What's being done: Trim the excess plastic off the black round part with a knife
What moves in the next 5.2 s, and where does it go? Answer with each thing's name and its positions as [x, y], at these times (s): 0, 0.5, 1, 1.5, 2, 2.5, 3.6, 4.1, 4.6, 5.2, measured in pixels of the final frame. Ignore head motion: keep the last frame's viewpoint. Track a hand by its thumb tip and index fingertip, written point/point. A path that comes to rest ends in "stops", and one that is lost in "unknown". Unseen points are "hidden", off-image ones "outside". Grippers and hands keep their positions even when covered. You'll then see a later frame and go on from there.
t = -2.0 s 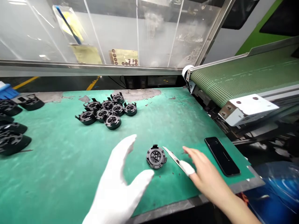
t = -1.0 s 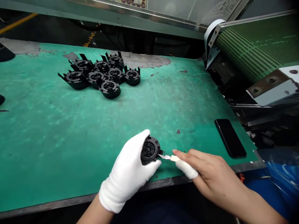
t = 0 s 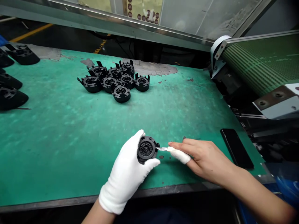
black round plastic part: [147, 150] [148, 157] [145, 158] [139, 160] [142, 163] [148, 162] [149, 165] [148, 168] [150, 165] [152, 166]
small trimming knife: [171, 150] [183, 135] [173, 148] [168, 159] [189, 128] [169, 166] [166, 167] [167, 170] [164, 163] [166, 166]
left hand: [156, 158]/[143, 132] [144, 166]/[153, 139] [159, 172]/[137, 140] [141, 166]/[136, 138] [144, 170]/[142, 140] [159, 175]/[145, 143] [160, 170]/[146, 144] [156, 186]/[153, 146] [158, 175]/[147, 145] [159, 172]/[148, 147]
right hand: [183, 155]/[168, 147] [197, 143]/[182, 135] [181, 154]/[168, 146] [176, 162]/[163, 156] [197, 134]/[186, 126] [181, 172]/[165, 160] [180, 185]/[166, 159] [176, 175]/[164, 167] [177, 171]/[162, 158] [180, 174]/[165, 163]

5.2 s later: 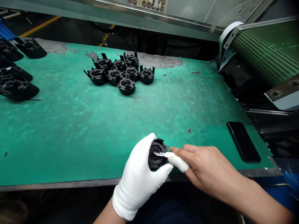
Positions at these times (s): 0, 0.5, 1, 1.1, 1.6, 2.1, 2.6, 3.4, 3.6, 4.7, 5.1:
small trimming knife: [171, 155] [174, 151] [171, 161] [170, 161] [174, 157] [175, 157] [175, 158] [174, 148] [175, 154] [174, 145] [180, 151]
left hand: [164, 160]/[153, 136] [166, 164]/[153, 137] [166, 162]/[153, 137] [166, 164]/[154, 137] [164, 165]/[155, 137] [164, 164]/[155, 137] [165, 164]/[156, 137] [165, 165]/[155, 137] [165, 165]/[156, 138] [166, 180]/[149, 152] [166, 165]/[147, 136]
right hand: [184, 162]/[169, 152] [185, 160]/[170, 154] [180, 170]/[173, 172] [182, 171]/[172, 172] [187, 166]/[176, 167] [192, 169]/[178, 169] [192, 165]/[183, 170] [185, 151]/[176, 152] [186, 160]/[181, 164] [173, 150]/[172, 158] [188, 157]/[176, 155]

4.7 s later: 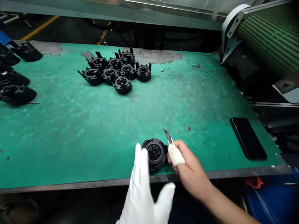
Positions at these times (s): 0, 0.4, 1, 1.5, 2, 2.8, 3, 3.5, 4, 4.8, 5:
small trimming knife: [172, 146] [179, 151] [178, 160] [173, 162] [167, 140] [172, 158] [171, 160] [174, 161] [170, 152] [176, 155] [175, 161]
left hand: [164, 182]/[145, 153] [164, 166]/[143, 137] [165, 163]/[153, 137] [169, 164]/[152, 138] [158, 183]/[144, 158] [159, 162]/[144, 135] [160, 163]/[145, 136] [161, 163]/[147, 140] [161, 162]/[150, 140] [165, 160]/[151, 141] [166, 160]/[149, 142]
right hand: [171, 150]/[170, 158] [187, 158]/[175, 156] [186, 169]/[176, 169] [186, 174]/[177, 178] [171, 149]/[160, 141] [180, 166]/[168, 160] [179, 169]/[166, 162] [180, 170]/[166, 163] [180, 159]/[169, 147] [185, 162]/[172, 152] [187, 170]/[174, 160]

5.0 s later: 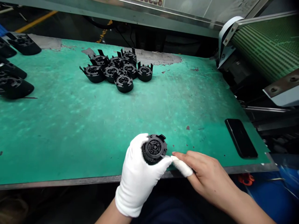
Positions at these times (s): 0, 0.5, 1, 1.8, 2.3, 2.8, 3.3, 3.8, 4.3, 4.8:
black round plastic part: [154, 149] [156, 149] [155, 140] [155, 140] [156, 140] [155, 145] [155, 144] [154, 145] [145, 141] [150, 147]
small trimming knife: [174, 158] [179, 151] [174, 146] [175, 144] [174, 140] [174, 156] [171, 156] [169, 153] [187, 147] [172, 148]
left hand: [167, 156]/[150, 138] [167, 156]/[154, 139] [161, 158]/[156, 125] [160, 154]/[155, 126] [162, 150]/[155, 126] [166, 153]/[151, 132] [168, 155]/[153, 132] [167, 154]/[152, 131] [140, 144]/[134, 123] [153, 155]/[146, 127]
right hand: [186, 166]/[173, 157] [187, 159]/[176, 149] [182, 147]/[171, 146] [186, 147]/[173, 141] [184, 143]/[172, 138] [182, 163]/[169, 160] [181, 163]/[164, 157] [180, 161]/[165, 156] [198, 153]/[180, 148] [180, 150]/[166, 146]

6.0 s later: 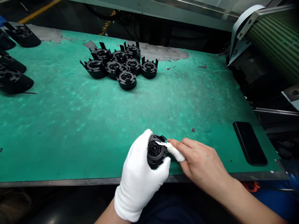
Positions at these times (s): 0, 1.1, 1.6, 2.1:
small trimming knife: [169, 146] [178, 157] [177, 158] [174, 155]
left hand: [163, 155]/[151, 133] [159, 160]/[154, 130] [164, 160]/[161, 131] [164, 160]/[164, 131]
right hand: [181, 153]/[169, 141] [193, 165]/[173, 154] [192, 165]/[172, 158] [188, 161]/[171, 157]

